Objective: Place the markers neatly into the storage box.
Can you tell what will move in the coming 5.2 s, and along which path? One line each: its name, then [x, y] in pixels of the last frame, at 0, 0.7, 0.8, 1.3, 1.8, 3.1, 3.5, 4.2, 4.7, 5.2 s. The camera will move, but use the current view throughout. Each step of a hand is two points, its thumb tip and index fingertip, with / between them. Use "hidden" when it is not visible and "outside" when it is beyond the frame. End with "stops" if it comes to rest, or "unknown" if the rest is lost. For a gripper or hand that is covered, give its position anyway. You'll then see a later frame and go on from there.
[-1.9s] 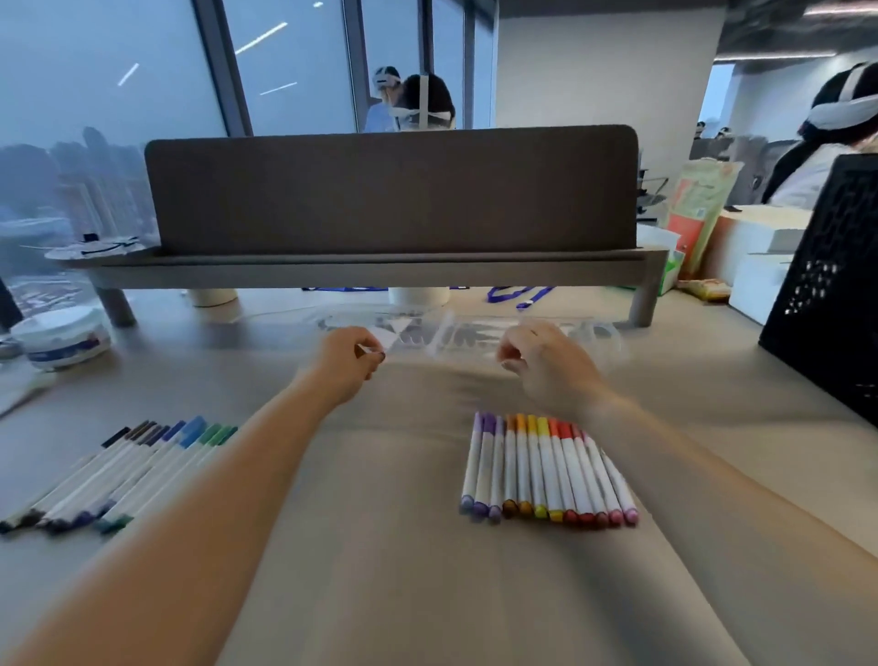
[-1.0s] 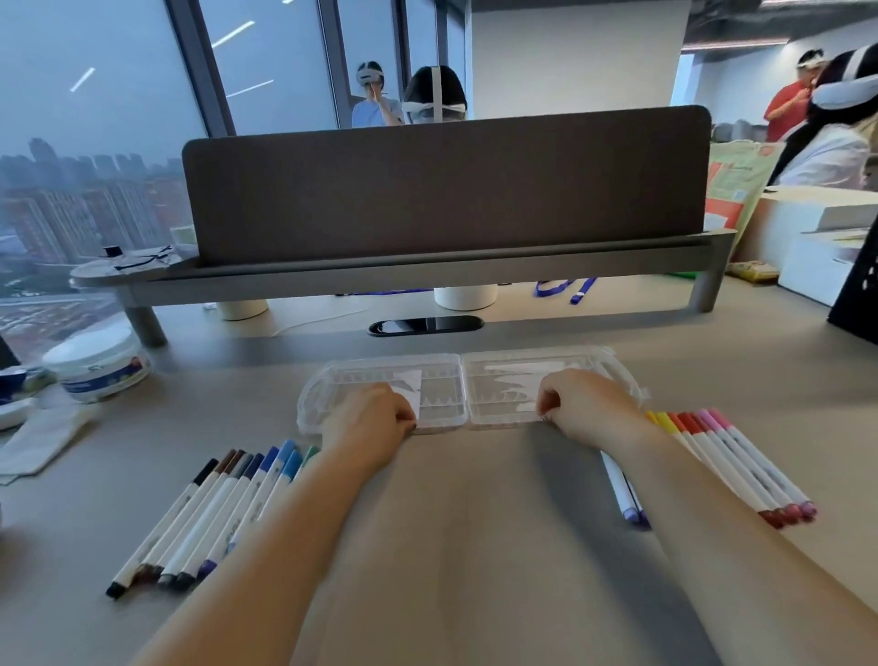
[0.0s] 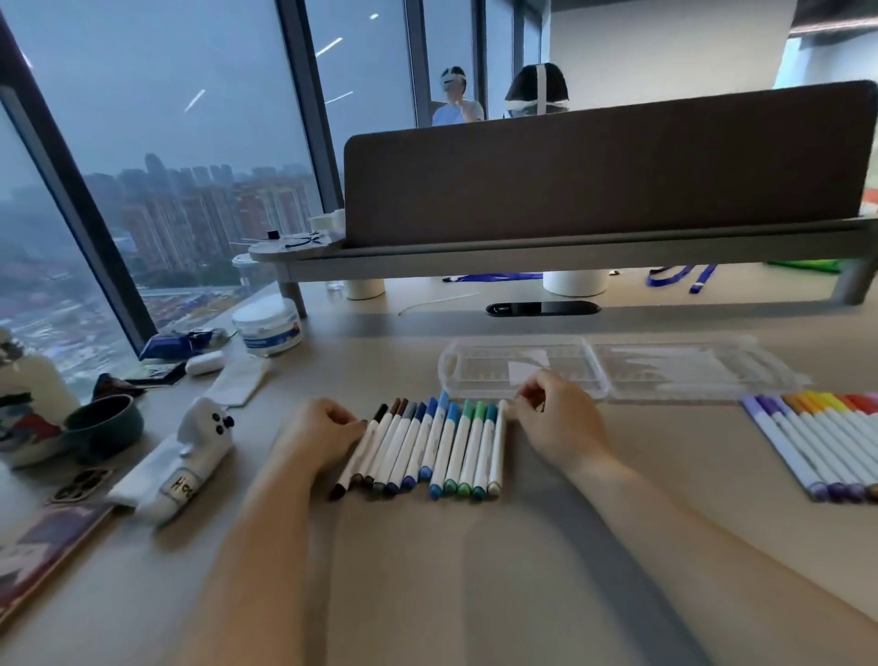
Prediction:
black-capped marker: [359, 450] [412, 450] [429, 450] [445, 449] [435, 437] [460, 351] [464, 356] [465, 365] stops
light brown-capped marker: [376, 442] [376, 442] [376, 442] [376, 442] [376, 442] [499, 337] [499, 340] [500, 345] [477, 359] [475, 366]
left hand: [363, 422]/[353, 426] [429, 419]/[412, 436] [446, 418]/[429, 438] [460, 424]/[435, 435] [463, 423]/[437, 433] [468, 332]/[461, 342] [474, 335]/[457, 342] [468, 351]/[455, 349] [453, 355]/[461, 355] [472, 368]/[465, 356]
right hand: [514, 394]/[518, 399] [536, 381]/[532, 385] [543, 377]/[538, 380] [516, 379]/[516, 388] [513, 378]/[512, 386] [498, 319]/[496, 336] [500, 320]/[495, 337] [496, 332]/[496, 342] [465, 347]/[480, 357] [470, 359]/[485, 369]

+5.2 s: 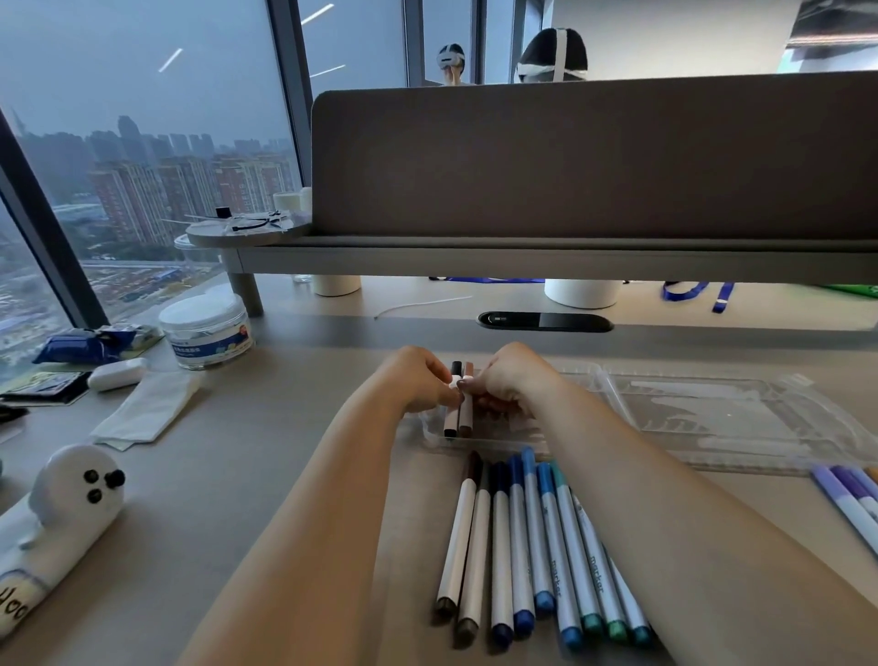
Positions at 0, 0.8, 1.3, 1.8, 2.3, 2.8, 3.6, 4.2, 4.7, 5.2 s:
dark brown-capped marker: [460, 533] [460, 533] [477, 521] [479, 514] [482, 420] [480, 378] [480, 401] stops
grey-capped marker: [476, 552] [476, 552] [476, 552] [494, 545] [540, 433] [529, 369] [524, 385] [512, 386] [509, 391] [494, 396]
left hand: [462, 401]/[454, 384] [488, 513]/[453, 512] [505, 509]/[462, 500] [498, 490]/[467, 509] [494, 400]/[489, 421] [490, 363]/[472, 381] [494, 382]/[470, 376] [495, 384]/[488, 373] [487, 397]/[485, 399] [502, 403]/[500, 381]
right hand: [459, 387]/[477, 400] [518, 431]/[522, 438] [516, 441]/[517, 448] [497, 469]/[507, 481] [535, 385]/[527, 420] [525, 340]/[520, 364] [516, 350]/[515, 378] [515, 361]/[511, 378] [508, 369]/[510, 381] [486, 380]/[496, 397]

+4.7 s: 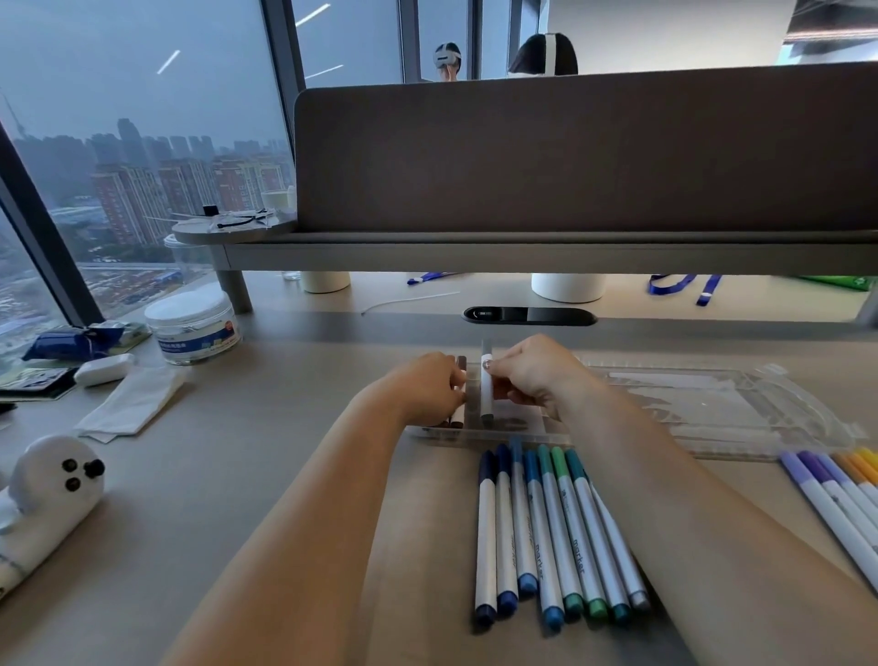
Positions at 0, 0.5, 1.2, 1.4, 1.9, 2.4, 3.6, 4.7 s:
navy-capped marker: [487, 538] [487, 538] [487, 538] [487, 538] [476, 549] [470, 569] [487, 392] [486, 394]
royal blue-capped marker: [505, 529] [505, 529] [505, 529] [505, 529] [505, 523] [516, 522] [534, 366] [528, 380]
left hand: [464, 388]/[465, 391] [478, 393]/[479, 372] [474, 408]/[457, 394] [486, 476]/[467, 480] [484, 502]/[451, 522] [494, 512]/[454, 535] [483, 369]/[472, 372] [495, 389]/[486, 394]
right hand: [487, 361]/[489, 373] [466, 372]/[475, 389] [504, 367]/[502, 371] [513, 438]/[514, 443] [493, 482]/[517, 497] [482, 479]/[527, 476] [528, 345]/[531, 357] [523, 356]/[527, 360]

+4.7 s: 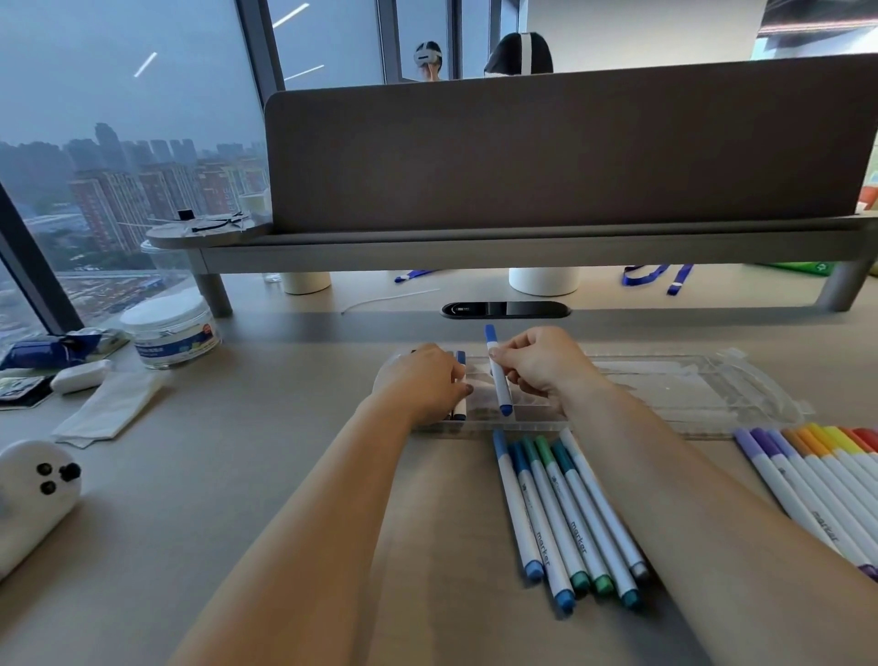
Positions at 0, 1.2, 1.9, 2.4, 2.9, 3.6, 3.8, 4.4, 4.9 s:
royal blue-capped marker: [498, 371] [473, 384] stops
light blue-capped marker: [517, 505] [517, 505] [517, 505] [502, 511] [482, 479] [487, 383] stops
sky blue-capped marker: [542, 526] [542, 526] [542, 526] [548, 524] [562, 489] [525, 368] [521, 372] [510, 379] [508, 383]
left hand: [468, 381]/[461, 386] [474, 389]/[472, 379] [492, 445]/[475, 451] [510, 475]/[483, 493] [484, 450]/[465, 478] [492, 365]/[473, 359] [494, 362]/[482, 349] [496, 379]/[489, 368] [492, 376]/[492, 375]
right hand: [493, 348]/[497, 351] [473, 369]/[480, 377] [527, 436]/[528, 435] [520, 485]/[549, 485] [522, 441]/[560, 460] [520, 350]/[521, 366] [509, 349]/[517, 367] [502, 355]/[510, 356] [497, 358]/[509, 364]

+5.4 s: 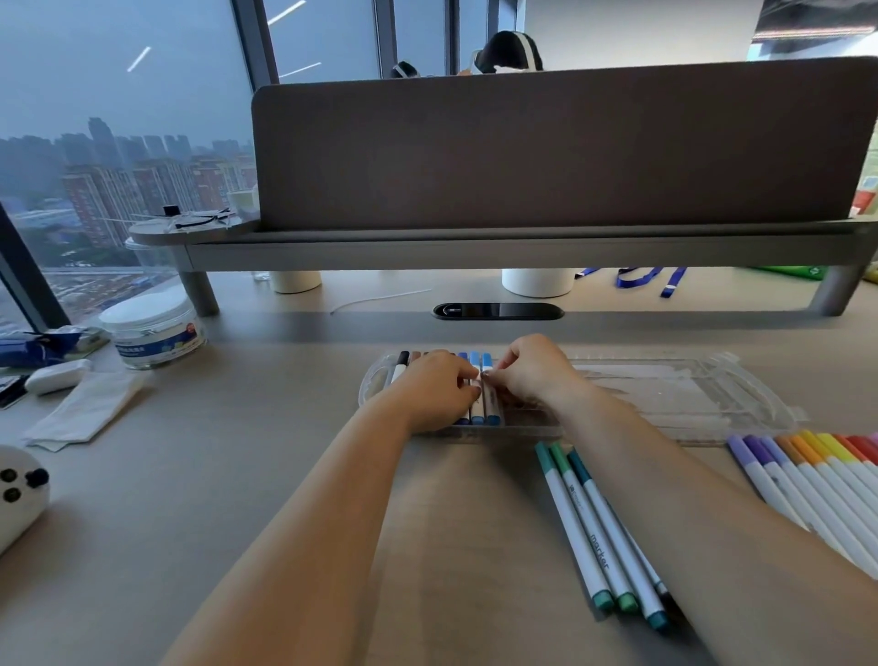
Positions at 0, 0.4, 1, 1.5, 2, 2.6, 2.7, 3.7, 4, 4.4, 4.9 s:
green-capped marker: [573, 527] [573, 527] [573, 527] [548, 528] [509, 438] [501, 377] [500, 378] [503, 390] [503, 390] [500, 382] [500, 382]
light green-capped marker: [593, 527] [593, 527] [593, 527] [596, 523] [588, 456] [522, 370] [518, 371] [517, 389] stops
white-capped marker: [632, 531] [632, 531] [632, 531] [632, 531] [632, 531] [632, 531] [632, 531] [632, 531] [632, 531] [632, 531] [635, 512]
left hand: [478, 381]/[485, 373] [490, 393]/[481, 396] [576, 488]/[546, 491] [560, 491]/[535, 509] [507, 421]/[502, 462] [508, 366]/[493, 371] [506, 368]/[489, 368] [506, 381]/[505, 380] [507, 389]/[504, 393] [507, 389]/[504, 373] [633, 514]/[585, 500]
right hand: [482, 370]/[489, 383] [487, 372]/[492, 387] [579, 463]/[585, 466] [569, 493]/[604, 506] [570, 423]/[603, 458] [517, 353]/[523, 376] [513, 357]/[522, 381] [519, 378]/[509, 388] [517, 385]/[508, 393] [537, 372]/[529, 370] [616, 487]/[629, 492]

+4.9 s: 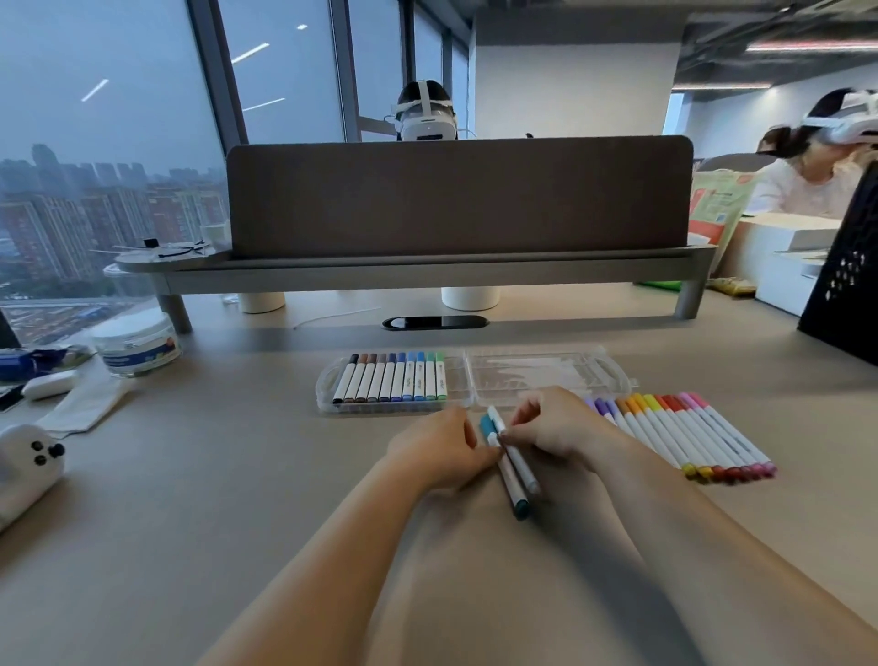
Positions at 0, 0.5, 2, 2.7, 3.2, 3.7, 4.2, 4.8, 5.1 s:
dark teal-capped marker: [505, 468] [491, 470] [453, 379] stops
white-capped marker: [513, 452] [513, 454] [473, 366] [472, 366] [464, 377] stops
lavender-capped marker: [608, 433] [608, 433] [608, 433] [608, 433] [608, 433] [608, 433] [608, 433] [608, 433] [585, 435]
left hand: [504, 447]/[476, 443] [503, 451]/[478, 455] [454, 357]/[450, 359] [455, 373]/[453, 358] [446, 374]/[450, 361] [466, 385]/[450, 375] [466, 385]/[450, 375] [623, 442]/[596, 446] [609, 413]/[587, 439]
right hand: [497, 432]/[507, 436] [497, 437]/[512, 447] [466, 351]/[476, 368] [463, 349]/[468, 364] [465, 359]/[466, 362] [461, 363]/[458, 369] [475, 353]/[465, 360] [618, 421]/[628, 434] [616, 407]/[639, 439]

